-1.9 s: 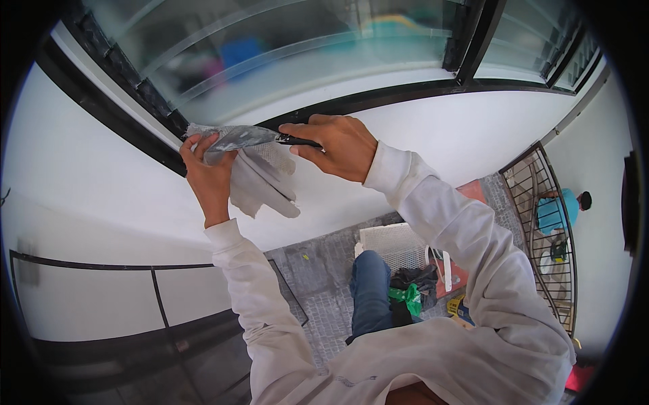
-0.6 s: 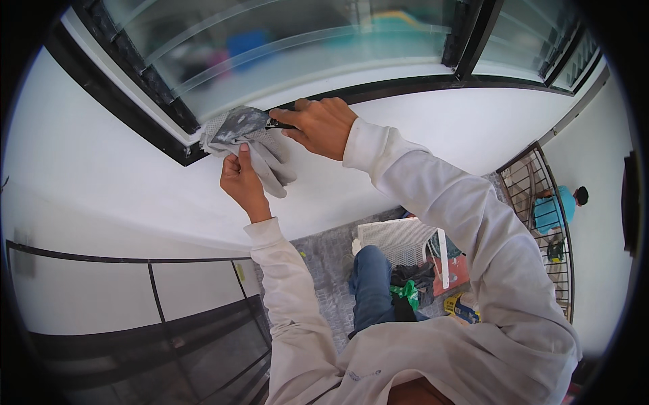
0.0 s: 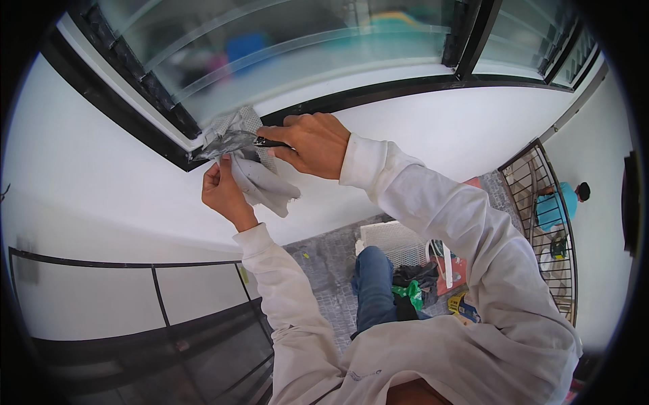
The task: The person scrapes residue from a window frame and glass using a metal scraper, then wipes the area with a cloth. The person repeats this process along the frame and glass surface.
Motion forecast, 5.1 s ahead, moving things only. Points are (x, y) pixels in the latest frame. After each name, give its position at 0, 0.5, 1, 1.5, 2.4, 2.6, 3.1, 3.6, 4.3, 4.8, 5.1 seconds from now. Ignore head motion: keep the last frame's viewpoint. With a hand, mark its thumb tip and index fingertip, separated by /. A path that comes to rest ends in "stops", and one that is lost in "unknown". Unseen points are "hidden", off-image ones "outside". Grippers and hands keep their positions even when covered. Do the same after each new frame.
gray cloth rag: (253, 167) (265, 153) (236, 168) (328, 146) (349, 124) (273, 151) (372, 108) (249, 154) (281, 152) (281, 132) (367, 113)
metal scraper with black handle: (248, 142) (275, 119) (236, 136) (324, 106) (365, 106) (280, 126) (414, 93) (468, 254) (437, 266) (369, 223) (417, 202)
left hand: (223, 155)/(225, 162) (244, 146)/(237, 147) (210, 161)/(209, 162) (310, 122)/(303, 119) (306, 122)/(301, 116) (223, 147)/(222, 144) (346, 104)/(341, 99) (207, 132)/(204, 132) (233, 90)/(221, 121) (275, 83)/(248, 111) (361, 49)/(337, 67)
right hand: (273, 153)/(264, 132) (306, 133)/(293, 113) (259, 146)/(247, 127) (354, 119)/(344, 98) (392, 125)/(383, 101) (306, 138)/(294, 114) (436, 113)/(429, 92) (469, 275)/(474, 264) (438, 273)/(440, 259) (385, 246)/(383, 228) (426, 225)/(425, 213)

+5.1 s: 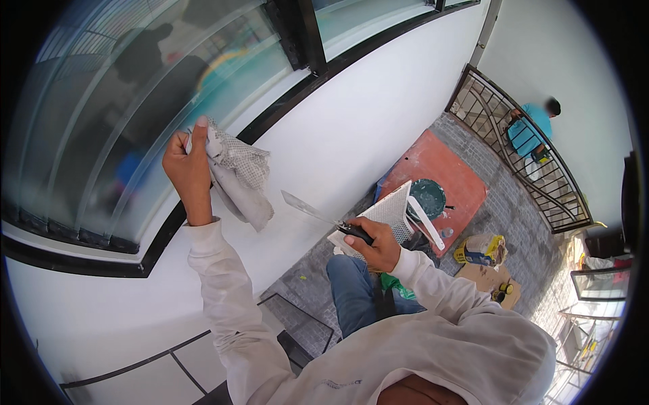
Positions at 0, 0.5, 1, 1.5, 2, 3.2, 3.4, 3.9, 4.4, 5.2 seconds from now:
gray cloth rag: (236, 172) (280, 126) (291, 120) (292, 120) (294, 125) (260, 154) (254, 157) (307, 125) (313, 117) (221, 191)
metal scraper with black handle: (330, 220) (341, 169) (312, 117) (320, 100) (331, 93) (271, 131) (271, 128) (315, 85) (364, 90) (411, 194)
left hand: (202, 120)/(192, 150) (265, 97)/(253, 86) (263, 102)/(262, 89) (269, 109)/(265, 98) (275, 92)/(270, 90) (237, 152)/(232, 150) (224, 169)/(217, 166) (297, 96)/(285, 92) (305, 87)/(296, 75) (188, 179)/(184, 191)
right hand: (345, 239)/(345, 224) (355, 193)/(358, 182) (332, 136)/(335, 120) (341, 114)/(345, 103) (351, 106)/(353, 94) (297, 140)/(302, 124) (292, 143)/(298, 129) (334, 100)/(342, 92) (377, 113)/(382, 107) (420, 212)/(422, 205)

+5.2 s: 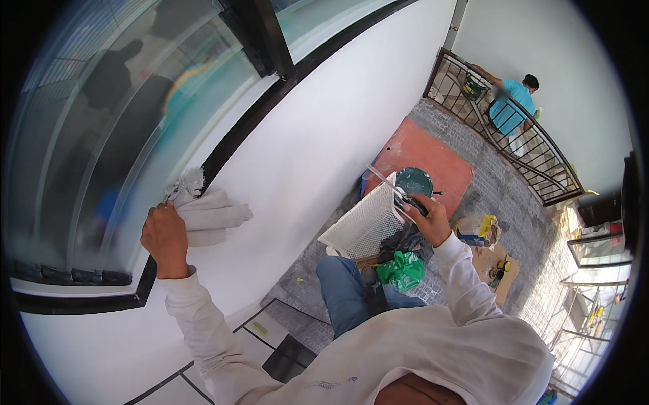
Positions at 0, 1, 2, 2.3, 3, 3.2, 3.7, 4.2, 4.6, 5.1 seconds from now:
gray cloth rag: (203, 211) (275, 126) (270, 116) (271, 117) (273, 122) (285, 112) (195, 228) (201, 187) (224, 179) (157, 305)
metal scraper with black handle: (396, 189) (405, 223) (399, 239) (394, 241) (403, 246) (420, 260) (435, 264) (438, 274) (442, 262) (431, 246)
left hand: (168, 204)/(166, 216) (261, 90)/(251, 87) (251, 89)/(251, 73) (256, 96)/(260, 82) (276, 81)/(272, 78) (275, 83)/(270, 87) (165, 212)/(160, 212) (212, 148)/(207, 149) (200, 170)/(195, 167) (137, 302)/(136, 303)
right hand: (407, 207)/(409, 199) (406, 235)/(410, 226) (402, 247)/(405, 241) (400, 254)/(403, 244) (408, 259)/(411, 261) (418, 265)/(427, 266) (435, 270)/(442, 273) (438, 280)/(445, 286) (442, 268)/(448, 272) (433, 252)/(439, 256)

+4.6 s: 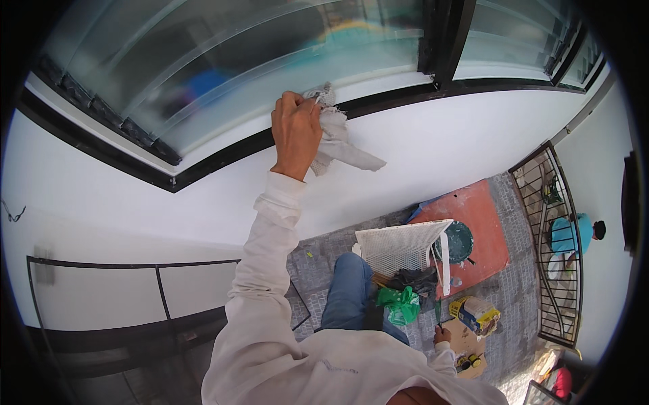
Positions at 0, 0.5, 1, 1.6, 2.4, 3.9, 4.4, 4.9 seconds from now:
gray cloth rag: (333, 132) (188, 200) (260, 255) (331, 262) (347, 83) (252, 93) (328, 78) (175, 144)
metal scraper with black handle: (438, 320) (440, 302) (434, 272) (380, 239) (423, 267) (425, 314) (426, 301) (435, 306)
left hand: (316, 110)/(313, 104) (170, 185)/(168, 185) (261, 230)/(258, 225) (291, 244)/(283, 248) (354, 83)/(344, 71) (260, 94)/(255, 84) (347, 83)/(355, 80) (177, 130)/(168, 141)
right hand: (435, 325)/(436, 333) (438, 307)/(440, 314) (427, 285)/(434, 287) (356, 261)/(373, 266) (403, 283)/(409, 287) (429, 317)/(420, 325) (427, 302)/(420, 311) (438, 307)/(428, 316)

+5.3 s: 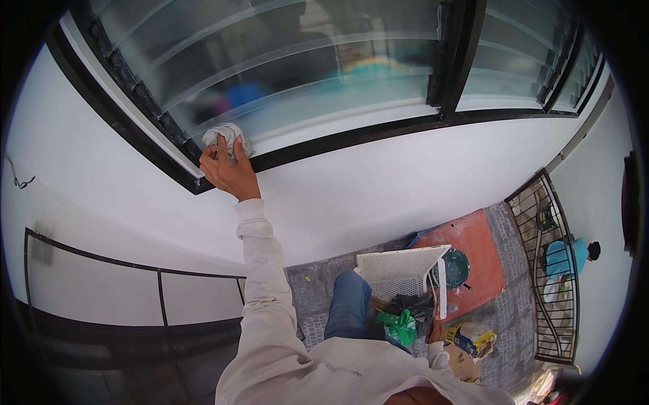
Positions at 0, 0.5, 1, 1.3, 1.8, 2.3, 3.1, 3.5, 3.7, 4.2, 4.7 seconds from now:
gray cloth rag: (227, 140) (264, 124) (293, 122) (231, 135) (207, 107) (411, 58) (405, 59) (414, 57) (412, 71) (427, 43) outside
metal scraper with black handle: (435, 307) (432, 307) (434, 314) (431, 313) (428, 322) (418, 336) (416, 349) (414, 336) (415, 341) (423, 338) (428, 332)
left hand: (232, 141)/(218, 138) (274, 123)/(252, 119) (299, 125)/(280, 119) (232, 131)/(219, 131) (204, 95)/(180, 109) (424, 62)/(428, 48) (418, 60)/(422, 42) (417, 59)/(433, 47) (412, 69)/(427, 61) (430, 43)/(437, 33) unknown
right hand: (436, 317)/(431, 327) (433, 310)/(430, 321) (431, 318)/(426, 330) (428, 319)/(423, 328) (426, 328)/(419, 337) (417, 338)/(409, 346) (418, 349)/(408, 357) (414, 339)/(404, 348) (414, 342)/(404, 349) (422, 342)/(413, 349) (425, 335)/(416, 341)

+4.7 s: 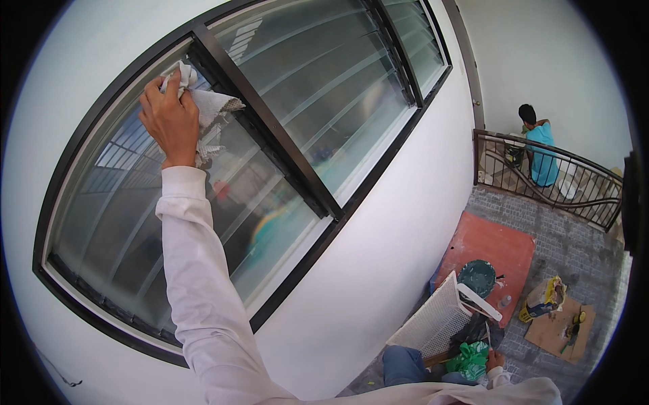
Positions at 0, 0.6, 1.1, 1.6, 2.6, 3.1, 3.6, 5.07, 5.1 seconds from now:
gray cloth rag: (198, 101) (265, 166) (311, 223) (178, 302) (195, 272) (186, 289) (215, 277) (270, 278) (262, 284)
metal scraper with black handle: (490, 344) (488, 352) (492, 341) (487, 338) (495, 347) (487, 331) (460, 319) stops
left hand: (183, 88)/(180, 70) (271, 163)/(269, 151) (317, 218)/(317, 212) (162, 308)/(153, 295) (188, 255)/(175, 259) (173, 286)/(162, 278) (209, 281)/(200, 268) (270, 287)/(261, 271) (263, 293)/(255, 277)
right hand: (490, 348)/(487, 359) (489, 355)/(486, 365) (494, 341)/(494, 352) (488, 344)/(490, 353) (495, 350)/(495, 360) (486, 336)/(489, 344) (464, 327)/(468, 327) (470, 334)/(472, 332) (469, 333)/(472, 331)

